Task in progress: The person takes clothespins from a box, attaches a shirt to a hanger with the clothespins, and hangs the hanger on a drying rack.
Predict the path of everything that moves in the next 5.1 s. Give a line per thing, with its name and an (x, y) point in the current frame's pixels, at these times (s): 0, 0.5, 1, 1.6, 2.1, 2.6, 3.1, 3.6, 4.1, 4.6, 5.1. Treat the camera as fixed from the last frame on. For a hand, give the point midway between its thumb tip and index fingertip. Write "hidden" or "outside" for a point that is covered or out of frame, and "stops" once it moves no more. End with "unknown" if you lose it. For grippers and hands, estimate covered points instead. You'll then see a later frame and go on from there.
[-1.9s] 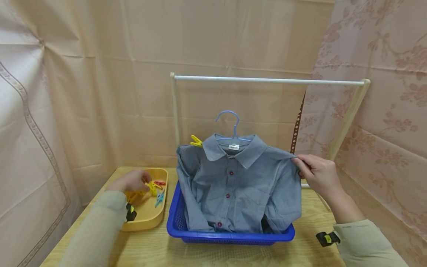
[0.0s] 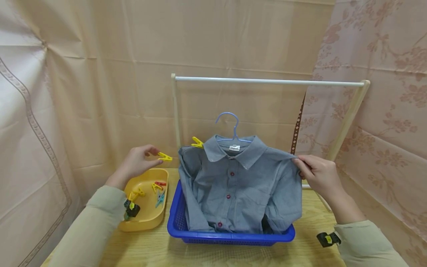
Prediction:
yellow clothespin: (165, 156) (172, 154) (179, 154) (188, 155) (197, 157) (205, 157) (216, 156) (223, 155) (230, 151) (241, 152) (252, 151)
left hand: (161, 158) (168, 155) (174, 155) (182, 157) (190, 158) (199, 158) (208, 157) (215, 156) (223, 153) (235, 153) (246, 153)

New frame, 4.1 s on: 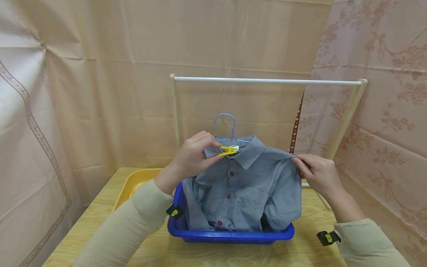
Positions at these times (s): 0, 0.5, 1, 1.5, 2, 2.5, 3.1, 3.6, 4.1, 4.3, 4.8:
light blue hanger: (233, 136) (233, 136) (232, 129) (233, 126) (231, 129) (230, 131) (227, 133) (225, 133) (222, 136) (222, 136) (225, 132)
yellow clothespin: (229, 151) (240, 151) (250, 150) (257, 150) (263, 151) (263, 150) (263, 149) (263, 148) (261, 147) stops
left hand: (222, 153) (234, 153) (244, 152) (251, 151) (258, 152) (258, 151) (260, 150) (261, 148) stops

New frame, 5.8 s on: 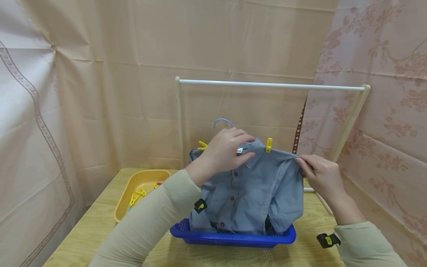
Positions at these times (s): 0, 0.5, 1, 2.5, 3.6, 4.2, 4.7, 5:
gray button-up shirt: (244, 189) (246, 188) (248, 186) (257, 179) (257, 181) (257, 181) (257, 180) (261, 182)
light blue hanger: (231, 125) (236, 129) (241, 131) (262, 120) (264, 122) (264, 123) (263, 121) (262, 120)
yellow clothespin: (269, 145) (272, 143) (278, 139) (297, 133) stops
yellow clothespin: (203, 146) (204, 141) (206, 133) (227, 125) stops
blue plastic basket: (233, 221) (233, 221) (233, 221) (233, 221) (233, 221) (232, 220) (234, 221) (247, 224)
left hand: (255, 147) (250, 150) (243, 151) (208, 149) (187, 181) (181, 197) (184, 199) (193, 202)
right hand: (297, 159) (301, 159) (305, 157) (323, 153) stops

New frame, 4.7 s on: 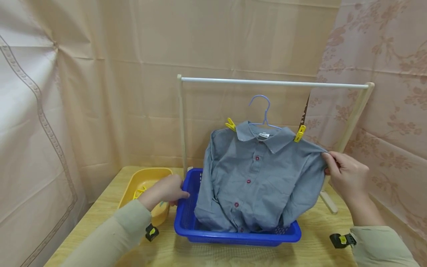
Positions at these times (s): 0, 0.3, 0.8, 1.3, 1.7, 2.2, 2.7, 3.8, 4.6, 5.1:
gray button-up shirt: (260, 179) (264, 180) (267, 182) (269, 182) (273, 183) (276, 184) (278, 184) (280, 185) (281, 186) (281, 189)
light blue hanger: (266, 120) (265, 119) (264, 116) (263, 113) (265, 112) (267, 111) (269, 112) (270, 112) (271, 115) (269, 122)
yellow clothespin: (300, 133) (300, 132) (300, 128) (298, 124) (299, 124) (300, 124) (302, 125) (303, 125) (304, 127) (300, 132)
yellow clothespin: (231, 125) (230, 125) (229, 123) (228, 121) (230, 119) (233, 117) (235, 118) (237, 118) (239, 121) (240, 129)
blue plastic basket: (238, 219) (250, 222) (266, 226) (282, 230) (293, 233) (300, 235) stops
left hand: (187, 197) (196, 200) (208, 204) (221, 209) (232, 212) (238, 212) (236, 211) (258, 188) (275, 225) (274, 233)
right hand: (325, 155) (325, 153) (326, 150) (324, 146) (325, 146) (325, 146) (326, 148) (330, 147) (329, 149) (325, 153)

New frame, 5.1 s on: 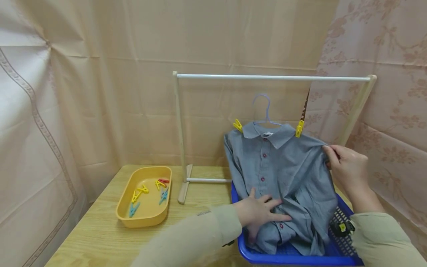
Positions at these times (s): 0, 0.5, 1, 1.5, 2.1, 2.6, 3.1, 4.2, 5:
gray button-up shirt: (281, 187) (283, 189) (283, 190) (284, 189) (287, 186) (289, 184) (289, 180) (279, 173) (266, 172)
light blue hanger: (268, 119) (269, 124) (267, 127) (268, 126) (271, 123) (273, 120) (275, 118) (272, 112) (256, 113)
yellow clothespin: (300, 128) (300, 133) (298, 135) (299, 134) (302, 132) (304, 130) (308, 128) (305, 123) (288, 123)
yellow clothespin: (238, 126) (241, 132) (241, 136) (242, 135) (244, 131) (245, 129) (248, 127) (241, 119) (225, 120)
left hand: (274, 231) (272, 235) (273, 232) (274, 222) (279, 206) (275, 195) (269, 183) (244, 171) (217, 167)
right hand: (326, 149) (327, 152) (326, 153) (328, 153) (331, 151) (334, 149) (337, 148) (333, 144) (314, 144)

